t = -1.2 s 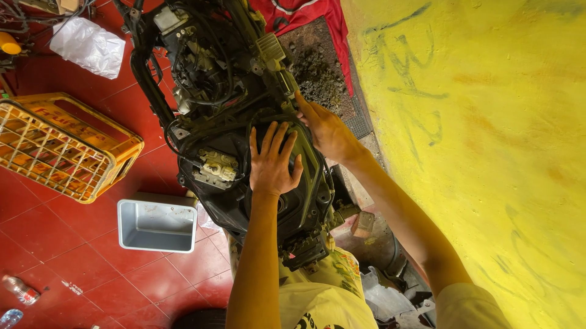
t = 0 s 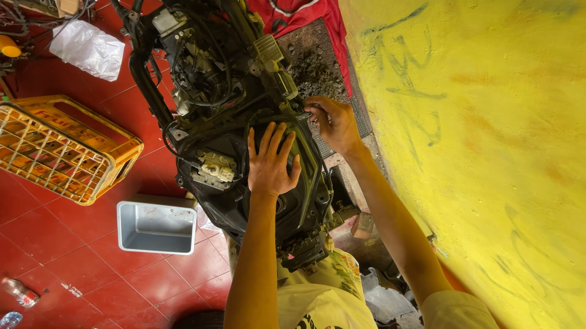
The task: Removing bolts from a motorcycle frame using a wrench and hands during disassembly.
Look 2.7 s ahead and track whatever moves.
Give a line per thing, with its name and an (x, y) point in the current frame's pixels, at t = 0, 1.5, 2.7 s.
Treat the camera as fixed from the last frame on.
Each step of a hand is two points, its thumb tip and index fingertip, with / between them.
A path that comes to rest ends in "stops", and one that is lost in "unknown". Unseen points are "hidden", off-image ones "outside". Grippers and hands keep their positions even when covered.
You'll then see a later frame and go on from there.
right hand: (313, 107)/(304, 103) (298, 98)/(300, 95) (320, 95)/(319, 82)

